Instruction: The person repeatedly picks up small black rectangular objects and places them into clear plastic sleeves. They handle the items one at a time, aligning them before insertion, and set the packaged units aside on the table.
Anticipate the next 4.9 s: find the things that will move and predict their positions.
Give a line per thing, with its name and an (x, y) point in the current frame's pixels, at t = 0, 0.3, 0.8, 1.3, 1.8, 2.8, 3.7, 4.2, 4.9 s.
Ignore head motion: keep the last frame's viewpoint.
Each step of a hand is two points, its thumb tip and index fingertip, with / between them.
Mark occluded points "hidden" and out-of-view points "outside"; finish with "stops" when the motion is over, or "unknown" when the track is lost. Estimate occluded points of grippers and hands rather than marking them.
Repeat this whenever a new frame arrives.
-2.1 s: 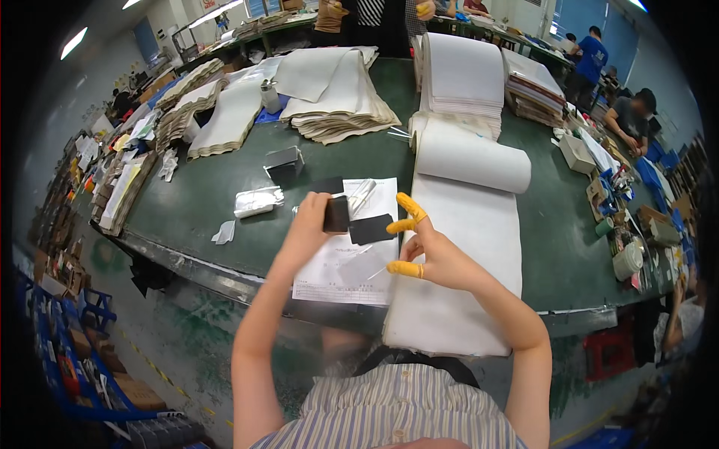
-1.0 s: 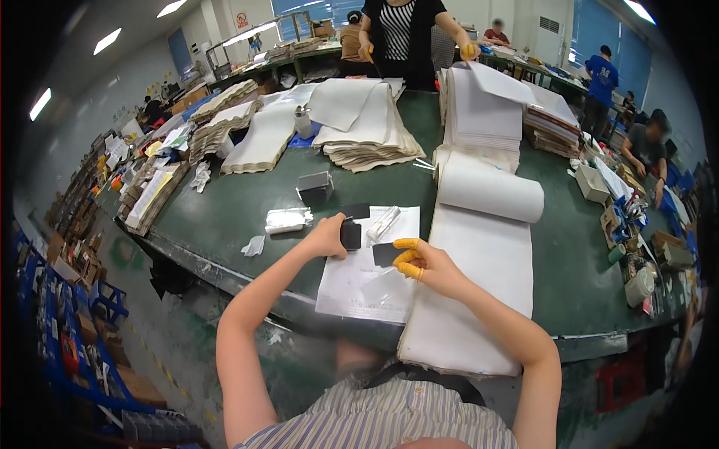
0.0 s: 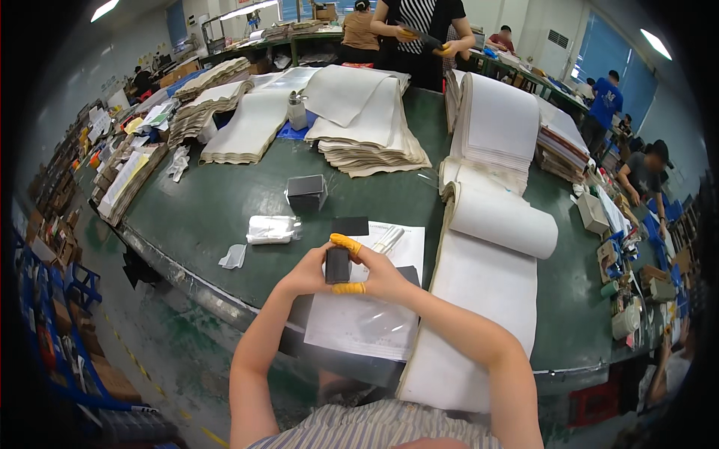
stack of black rectangular sheets: (338, 265) (352, 266) (353, 265) (343, 245) (356, 183) (352, 193) stops
thick stack of black rectangular sheets: (306, 187) (306, 187) (306, 187) (306, 187) hidden hidden (310, 179) (324, 257) (337, 283)
left hand: (348, 290)/(353, 252) (347, 293)/(353, 249) (354, 295)/(359, 251) (352, 270)/(349, 240) (341, 196)/(348, 172) (342, 206)/(351, 161) (309, 197)/(305, 169) (331, 265)/(319, 234) (354, 306)/(343, 266)
right hand: (337, 293)/(336, 236) (343, 293)/(346, 240) (347, 291)/(352, 234) (354, 253)/(362, 217) (363, 236)/(369, 217) (366, 232)/(370, 220) (418, 250)/(413, 240) (363, 271)/(370, 242) (341, 311)/(339, 256)

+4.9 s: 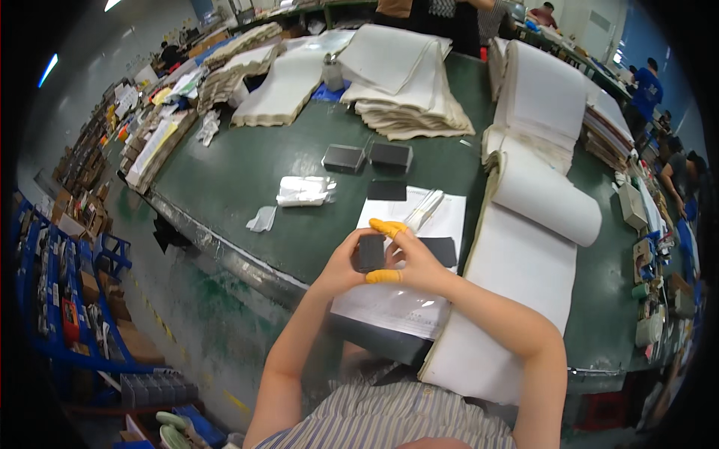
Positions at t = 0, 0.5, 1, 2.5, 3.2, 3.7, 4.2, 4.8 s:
thick stack of black rectangular sheets: (370, 253) (359, 243) stops
right hand: (372, 282)/(373, 223) (377, 291)/(377, 232) (380, 288)/(380, 233) (376, 288)/(381, 231) (379, 284)/(379, 236) (378, 285)/(386, 226) (377, 285)/(378, 232) (380, 285)/(381, 234)

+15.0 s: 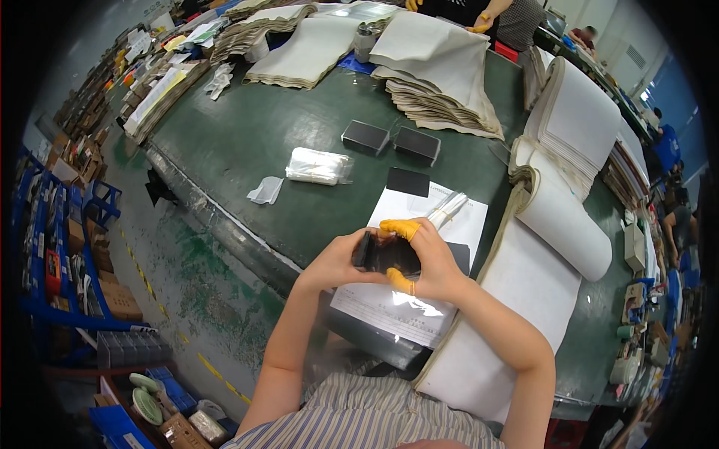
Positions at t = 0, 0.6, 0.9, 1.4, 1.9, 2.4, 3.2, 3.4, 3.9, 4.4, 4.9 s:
thick stack of black rectangular sheets: (383, 255) (384, 255) (384, 256) (388, 256) (393, 241) (417, 161) (402, 129) stops
left hand: (384, 279)/(385, 240) (383, 294)/(387, 238) (381, 282)/(376, 239) (388, 280)/(377, 253) (403, 274)/(386, 244) (424, 195)/(404, 159) (410, 141)/(386, 124) (410, 144)/(387, 127) (416, 133)/(385, 121) (413, 126)/(384, 112) (418, 126)/(387, 107)
right hand: (385, 278)/(388, 232) (382, 280)/(388, 237) (384, 280)/(389, 237) (375, 287)/(389, 213) (375, 264)/(400, 194) (436, 181)/(435, 171) (420, 184)/(423, 175) (421, 186)/(421, 177) (413, 191)/(413, 180) (408, 196)/(408, 185) (407, 201)/(406, 188)

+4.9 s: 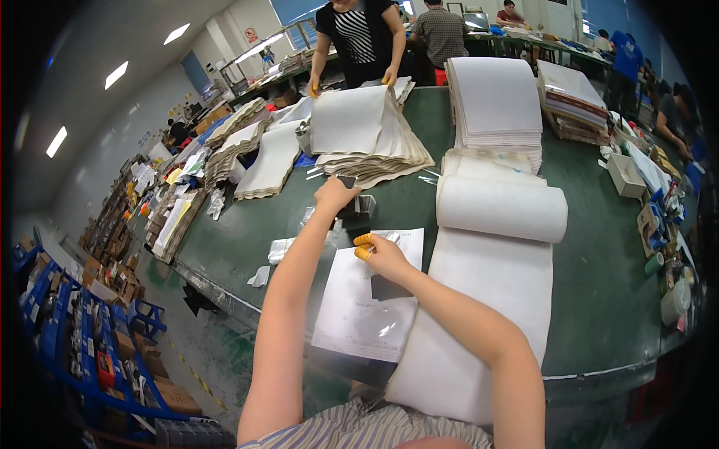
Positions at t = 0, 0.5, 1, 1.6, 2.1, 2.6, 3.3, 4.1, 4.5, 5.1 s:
thin stack of black rectangular sheets: hidden hidden hidden hidden hidden (322, 209) (323, 214) (301, 278) (320, 303) (323, 303)
left hand: (359, 190)/(333, 186) (330, 213)/(317, 197) (334, 193)/(327, 198) (333, 194)/(336, 200) (350, 206)/(340, 198) (323, 229)/(323, 202) (315, 230)/(318, 204) (318, 298)/(313, 270) (344, 321)/(334, 282) (343, 323)/(331, 292)
right hand: (357, 253)/(358, 243) (355, 258)/(355, 249) (362, 252)/(364, 238) (350, 217)/(365, 194) (354, 213)/(359, 202) (362, 207)/(362, 195) (351, 217)/(350, 201) (314, 299)/(314, 259) (329, 327)/(320, 283) (336, 324)/(325, 285)

